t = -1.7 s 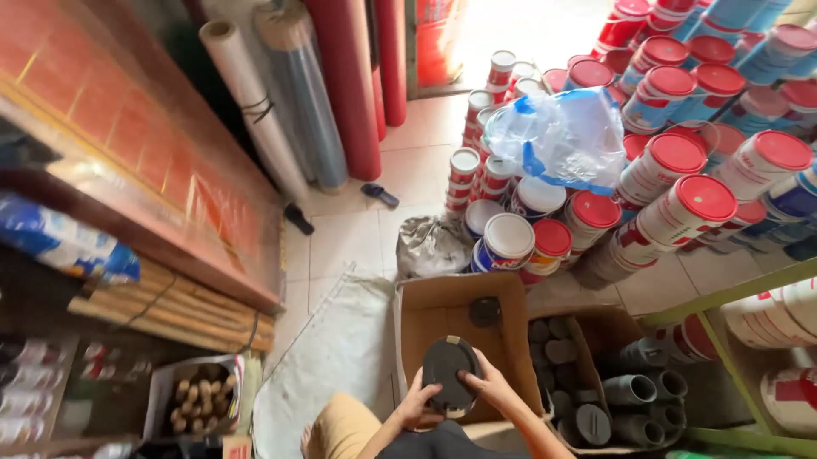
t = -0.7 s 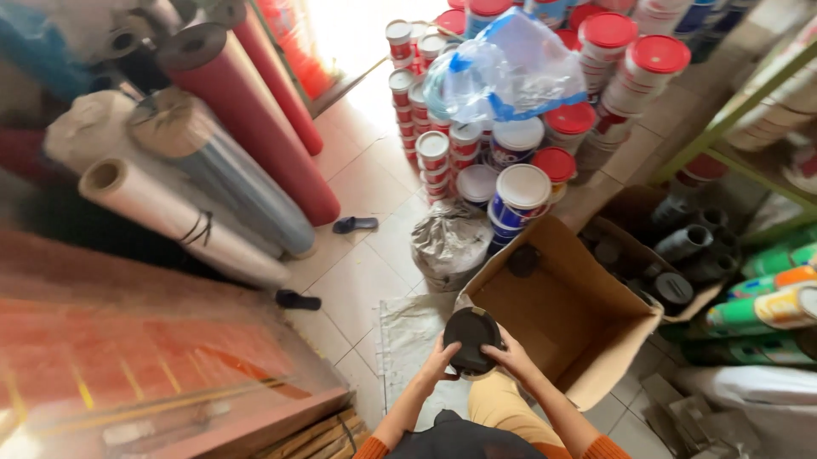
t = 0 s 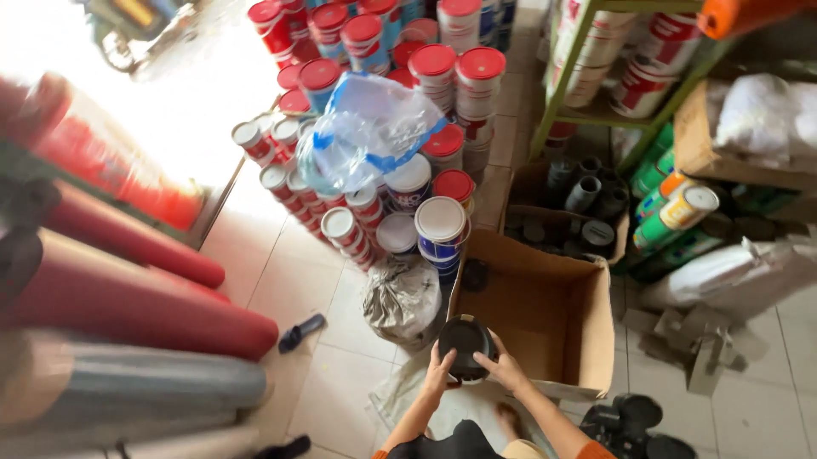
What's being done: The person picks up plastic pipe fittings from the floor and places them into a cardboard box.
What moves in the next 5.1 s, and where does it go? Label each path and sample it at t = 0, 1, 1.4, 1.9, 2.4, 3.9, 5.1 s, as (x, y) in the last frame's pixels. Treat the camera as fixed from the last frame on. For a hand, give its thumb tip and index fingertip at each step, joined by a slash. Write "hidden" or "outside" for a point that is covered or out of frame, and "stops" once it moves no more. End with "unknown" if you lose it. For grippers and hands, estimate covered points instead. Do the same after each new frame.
gray plastic pipe fitting: (463, 348) (459, 331) (468, 332) (474, 324) (476, 331) (517, 294) (474, 297)
left hand: (455, 350)/(445, 338) (448, 331)/(438, 325) (460, 328)/(454, 319) (464, 321)/(460, 310) (472, 323)/(468, 311) (477, 297)/(481, 294) (481, 288)/(482, 289)
right hand: (476, 355)/(484, 329) (489, 374)/(498, 356) (484, 372)/(486, 370) (484, 362)/(487, 360) (473, 339)/(490, 329) (517, 296)/(529, 291) (480, 302)/(481, 299)

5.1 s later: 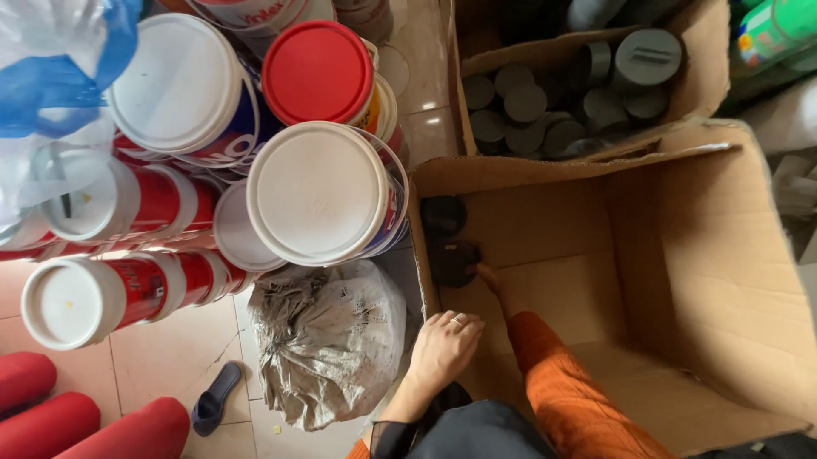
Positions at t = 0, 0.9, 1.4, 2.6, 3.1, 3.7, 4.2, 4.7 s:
gray plastic pipe fitting: (761, 355) (761, 355) (761, 355) (761, 355) (761, 333) (813, 347) outside (522, 244)
left hand: (478, 327)/(480, 325) (486, 325)/(490, 318) (492, 348)/(495, 334) (539, 453)/(539, 437) unknown
right hand: (465, 269)/(464, 260) (461, 265)/(476, 237) (522, 283)/(514, 254) (748, 394)/(765, 391) (731, 323)/(807, 327) (814, 348)/outside outside (513, 268)/(562, 218)

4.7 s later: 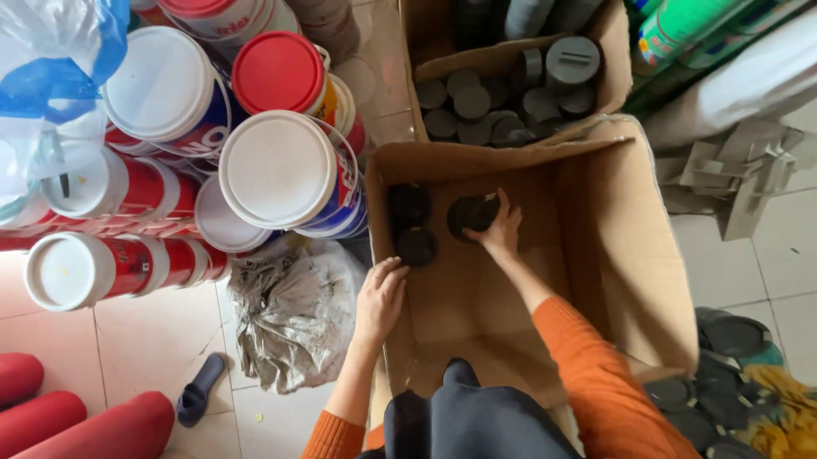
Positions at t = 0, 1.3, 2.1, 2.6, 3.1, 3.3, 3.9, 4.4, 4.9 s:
gray plastic pipe fitting: (472, 215) (453, 193) stops
gray plastic pipe fitting: (734, 338) (734, 338) (734, 338) (720, 328) (791, 333) (782, 325) (780, 306) (781, 313) (781, 314)
small dark pipe fitting: hidden hidden hidden hidden hidden hidden hidden (709, 443) (635, 436)
left hand: (403, 280)/(408, 269) (497, 258)/(500, 235) (715, 349)/(750, 335) (741, 344)/(759, 326) (778, 358)/(804, 308) (794, 361)/(793, 282) (815, 332)/(784, 257) (806, 339)/(794, 264) (809, 341)/(798, 268)
right hand: (463, 234)/(502, 188) (507, 217)/(511, 213) (763, 347)/(784, 353) (753, 342)/(755, 339) outside outside (729, 378)/(780, 405) (713, 435)/outside (653, 425)/(679, 457)

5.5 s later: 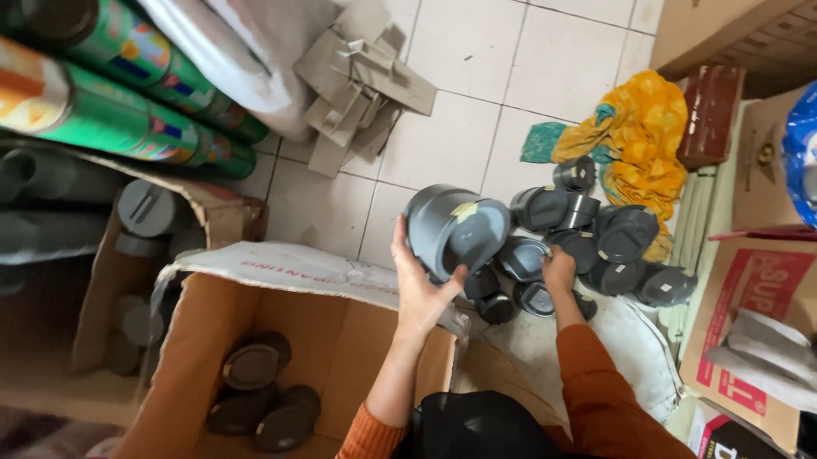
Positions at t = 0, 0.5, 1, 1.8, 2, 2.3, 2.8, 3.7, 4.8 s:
gray plastic pipe fitting: (457, 232) (425, 277) outside outside outside outside (263, 378) (246, 340) (263, 317)
gray plastic pipe fitting: (523, 259) (557, 256) (281, 409) (293, 372) stops
left hand: (463, 271)/(396, 215) (412, 324)/(406, 280) outside outside outside outside (263, 418)/(233, 410) (272, 406)/(235, 394) (331, 382)/(305, 374)
right hand: (545, 255)/(551, 248) (591, 250)/(603, 236) (293, 376)/(276, 364) (276, 368)/(279, 369) (265, 374)/(263, 364) outside (252, 363)/(250, 340) (243, 329)/(243, 324) (263, 351)/(253, 333)

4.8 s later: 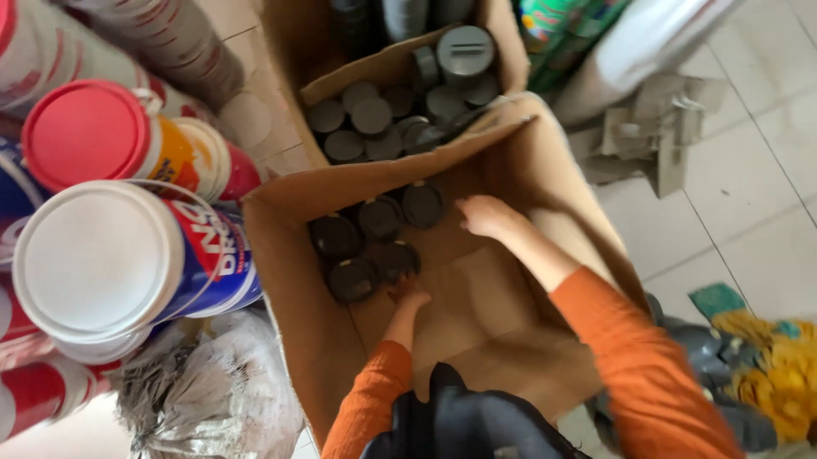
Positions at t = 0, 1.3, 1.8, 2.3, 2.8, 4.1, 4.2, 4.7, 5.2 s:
gray plastic pipe fitting: hidden (691, 349) (675, 339) (703, 371) (618, 447) outside outside (481, 429) (384, 374)
gray plastic pipe fitting: hidden (652, 384) (652, 384) (652, 384) (652, 384) (660, 388) (659, 386) (666, 394) (771, 387)
left hand: (428, 296)/(410, 271) (616, 451)/(682, 445) (618, 423)/(632, 406) (600, 412)/(601, 376) outside/(594, 402) outside/(610, 436) outside/(629, 458) outside/(460, 419) (363, 409)/(388, 377)
right hand: (460, 224)/(460, 205) (700, 361)/(726, 357) (707, 347)/(710, 347) (733, 385)/(739, 388) (646, 443)/(654, 440) (691, 409)/(693, 398) (697, 416)/(697, 401) (707, 418)/(708, 409) outside

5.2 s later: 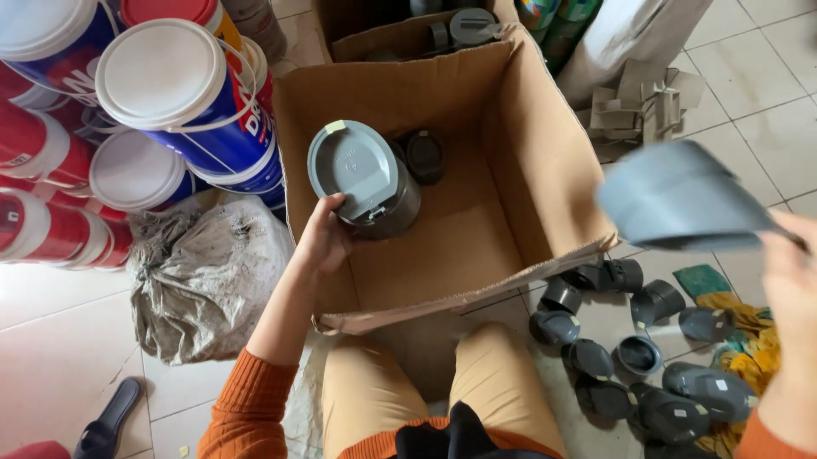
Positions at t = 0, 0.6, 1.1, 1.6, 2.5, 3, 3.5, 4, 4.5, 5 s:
gray plastic pipe fitting: (363, 179) (329, 148) (342, 152) (389, 172) (371, 157) (374, 177) (396, 191) (339, 160) (335, 172) (336, 180)
gray plastic pipe fitting: (683, 198) (440, 187) (434, 184) (423, 169) (392, 127) stops
left hand: (341, 196)/(366, 194) (312, 161)/(327, 158) (336, 159)/(318, 153) (383, 188)/(359, 178) (340, 157)/(341, 181) (366, 167)/(352, 171) (344, 202)/(331, 193) (348, 203)/(333, 196) (329, 197)/(331, 200) (334, 190)/(327, 202)
right hand: (771, 226)/(770, 214) (446, 169)/(439, 164) (439, 162)/(439, 167) (389, 146)/(398, 144) (385, 142)/(395, 138) (374, 163)/(384, 155) (404, 183)/(417, 181) (352, 159)/(360, 165) (342, 173)/(353, 171) (367, 175)/(377, 172)

